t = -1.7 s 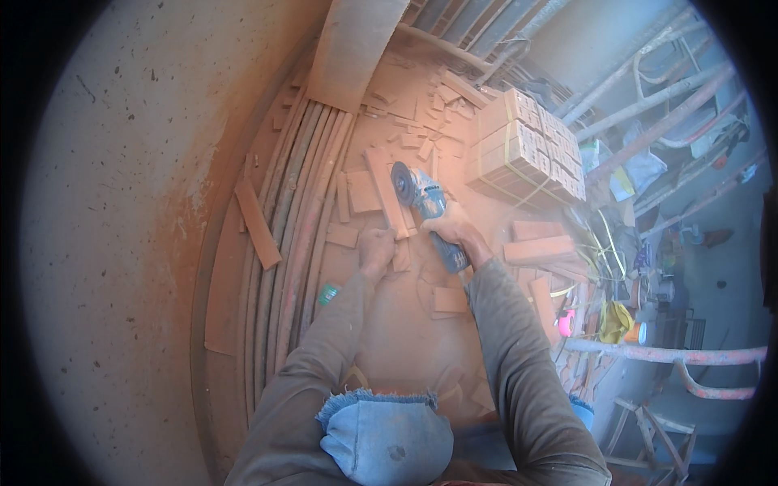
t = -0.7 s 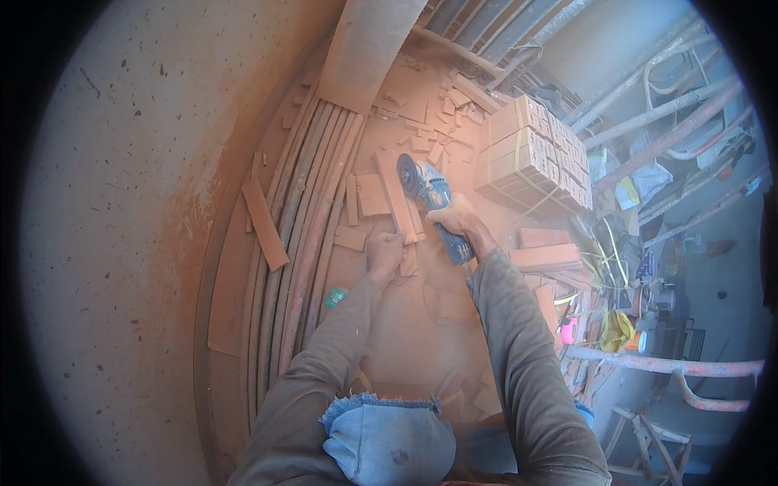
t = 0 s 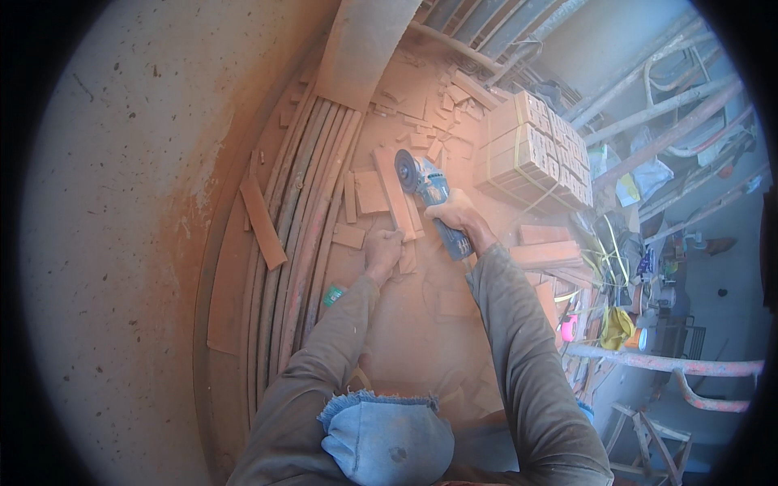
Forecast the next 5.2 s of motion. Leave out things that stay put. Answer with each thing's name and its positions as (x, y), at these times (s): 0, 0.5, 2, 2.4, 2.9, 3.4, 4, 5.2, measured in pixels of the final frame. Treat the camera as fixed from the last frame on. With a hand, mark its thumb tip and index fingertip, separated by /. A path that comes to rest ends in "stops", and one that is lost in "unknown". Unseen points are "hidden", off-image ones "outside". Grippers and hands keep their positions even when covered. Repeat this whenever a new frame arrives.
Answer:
blue angle grinder: (433, 191) (434, 195) (432, 193) (435, 203) (444, 224) (438, 211) (440, 219) (440, 229)
right hand: (429, 212)/(442, 209) (431, 218)/(443, 209) (430, 215)/(442, 211) (430, 227)/(442, 208) (438, 247)/(451, 242) (434, 233)/(444, 227) (435, 242)/(448, 236) (437, 252)/(449, 246)

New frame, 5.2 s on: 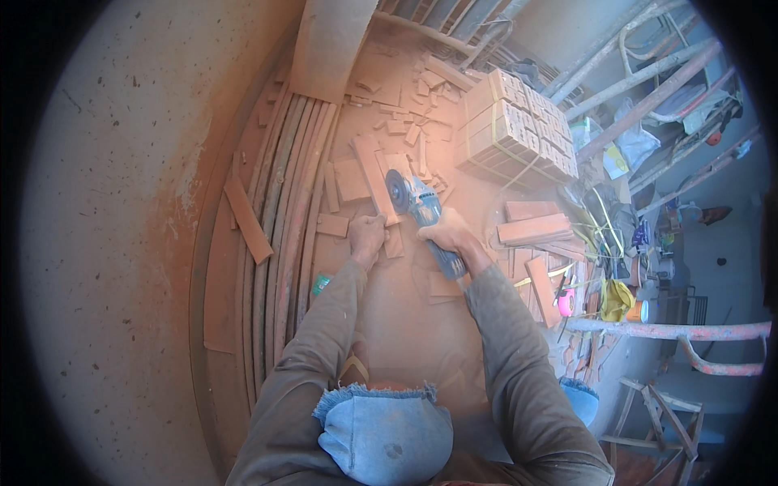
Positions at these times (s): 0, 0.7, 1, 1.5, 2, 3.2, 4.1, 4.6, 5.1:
blue angle grinder: (424, 210) (423, 210) (425, 214) (424, 212) (424, 212) (415, 181) stops
right hand: (422, 233)/(435, 227) (421, 232)/(433, 226) (423, 236)/(435, 229) (423, 235)/(434, 229) (423, 236)/(433, 229) (413, 205)/(425, 194) stops

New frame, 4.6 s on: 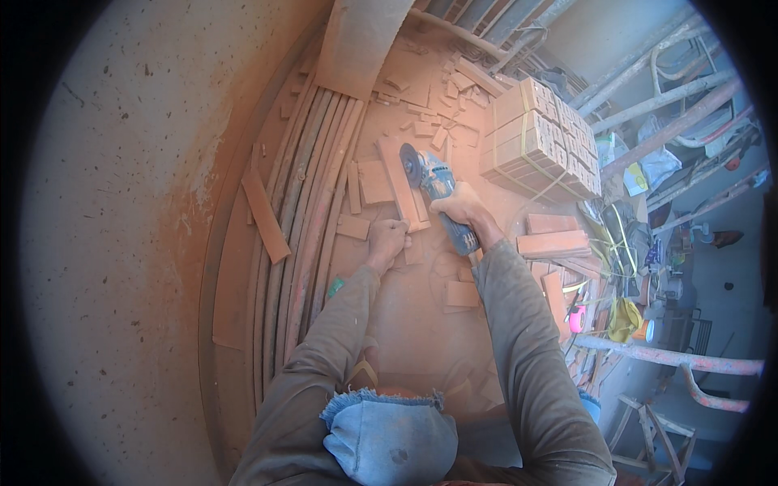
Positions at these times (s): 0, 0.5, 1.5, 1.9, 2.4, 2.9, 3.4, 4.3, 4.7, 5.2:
blue angle grinder: (438, 185) (437, 185) (438, 187) (464, 209) (493, 237) (517, 250) (533, 256) (533, 264) (528, 267) (522, 227)
long notched terracotta tile: (399, 182) (398, 183) (397, 183) (396, 185) (389, 182) (441, 181) (398, 190) (398, 191) (395, 190) (405, 171)
left hand: (408, 220)/(408, 231) (407, 220)/(408, 231) (404, 222)/(405, 235) (399, 219)/(401, 228) (392, 214)/(390, 223) (437, 217)/(433, 226) (421, 221)/(426, 227) (372, 148)/(361, 142) (369, 155)/(367, 151) (361, 168)/(359, 163)
right hand: (436, 208)/(448, 202) (434, 208)/(448, 203) (435, 210)/(445, 200) (458, 233)/(465, 224) (484, 257)/(487, 250) (504, 268)/(506, 260) (521, 268)/(522, 264) (521, 280)/(523, 272) (517, 282)/(519, 274) (508, 245)/(516, 235)

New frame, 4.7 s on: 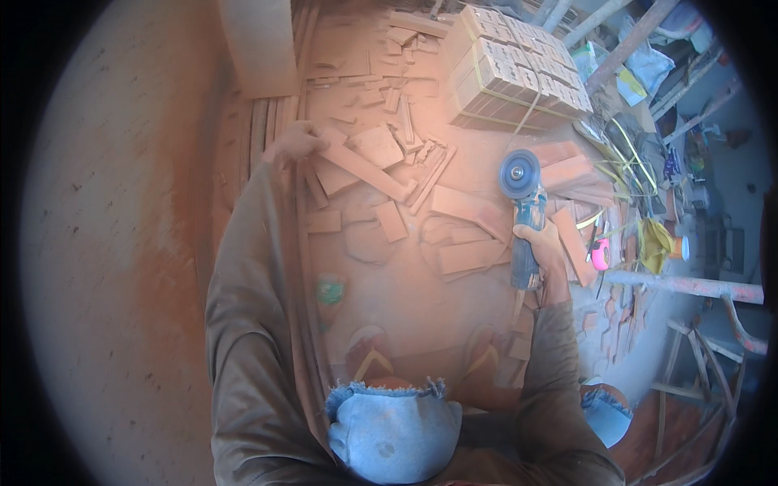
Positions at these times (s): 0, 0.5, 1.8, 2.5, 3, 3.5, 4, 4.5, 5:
blue angle grinder: (526, 210) (504, 170) (397, 132) (391, 138) (395, 134) (392, 136) stops
long notched terracotta tile: (363, 168) (361, 148) (356, 166) (349, 167) (350, 165) (348, 167) stops
left hand: (326, 144)/(324, 140) (317, 160)/(314, 155) (329, 179)/(326, 174) (324, 180)/(319, 171) stops
right hand: (517, 231)/(519, 221) (493, 194)/(501, 179) (413, 134)/(403, 111) (395, 139)/(392, 120) (399, 132)/(393, 116) (392, 133)/(390, 118) (389, 130)/(387, 118) stops

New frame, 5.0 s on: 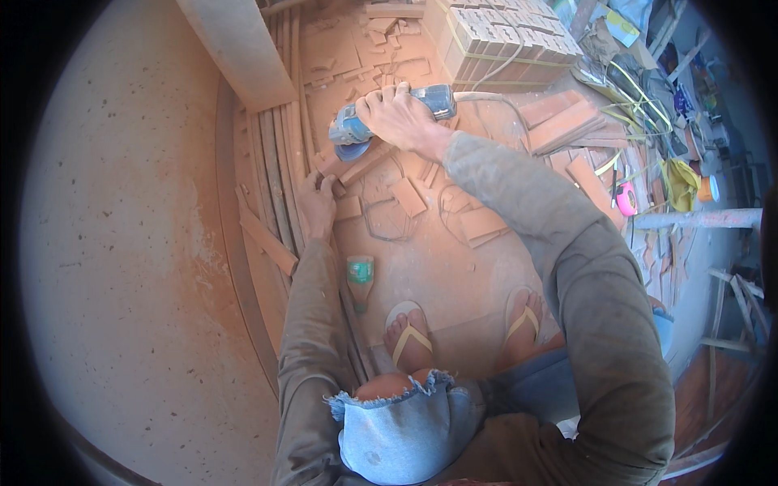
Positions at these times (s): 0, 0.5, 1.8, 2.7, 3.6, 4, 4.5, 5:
blue angle grinder: (382, 117) (385, 117) (399, 113) (481, 140) (450, 144) (443, 140) (446, 158) (443, 156)
long notched terracotta tile: (349, 158) (349, 158) (356, 157) (364, 144) (368, 143) (365, 150) (379, 164) (387, 166)
left hand: (331, 176)/(326, 170) (333, 175)/(326, 171) (333, 174)/(328, 169) (338, 178)/(335, 176) (340, 181)/(337, 179) (345, 186)/(337, 184) (375, 198)/(369, 192) (388, 204)/(383, 198)
right hand: (379, 114)/(373, 100) (380, 115)/(372, 99) (400, 110)/(391, 94) (473, 149)/(476, 152) (444, 162)/(440, 160) (444, 168)/(457, 143) (451, 183)/(466, 159) (446, 183)/(464, 162)

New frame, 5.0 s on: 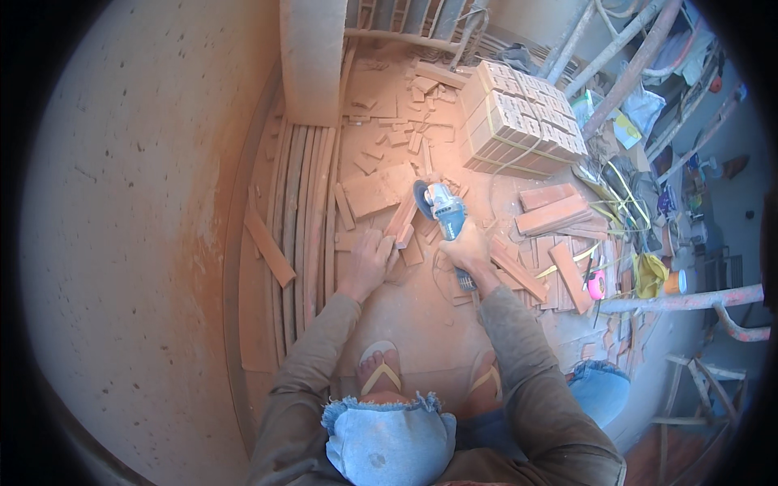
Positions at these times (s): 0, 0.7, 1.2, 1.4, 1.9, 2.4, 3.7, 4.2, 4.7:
left hand: (393, 248)/(392, 242) (394, 249)/(391, 243) (394, 247)/(393, 239) (395, 247)/(394, 239) (394, 247)/(392, 242) (394, 250)/(390, 246) (386, 247)/(383, 243) (380, 255)/(379, 245) (376, 255)/(379, 243)

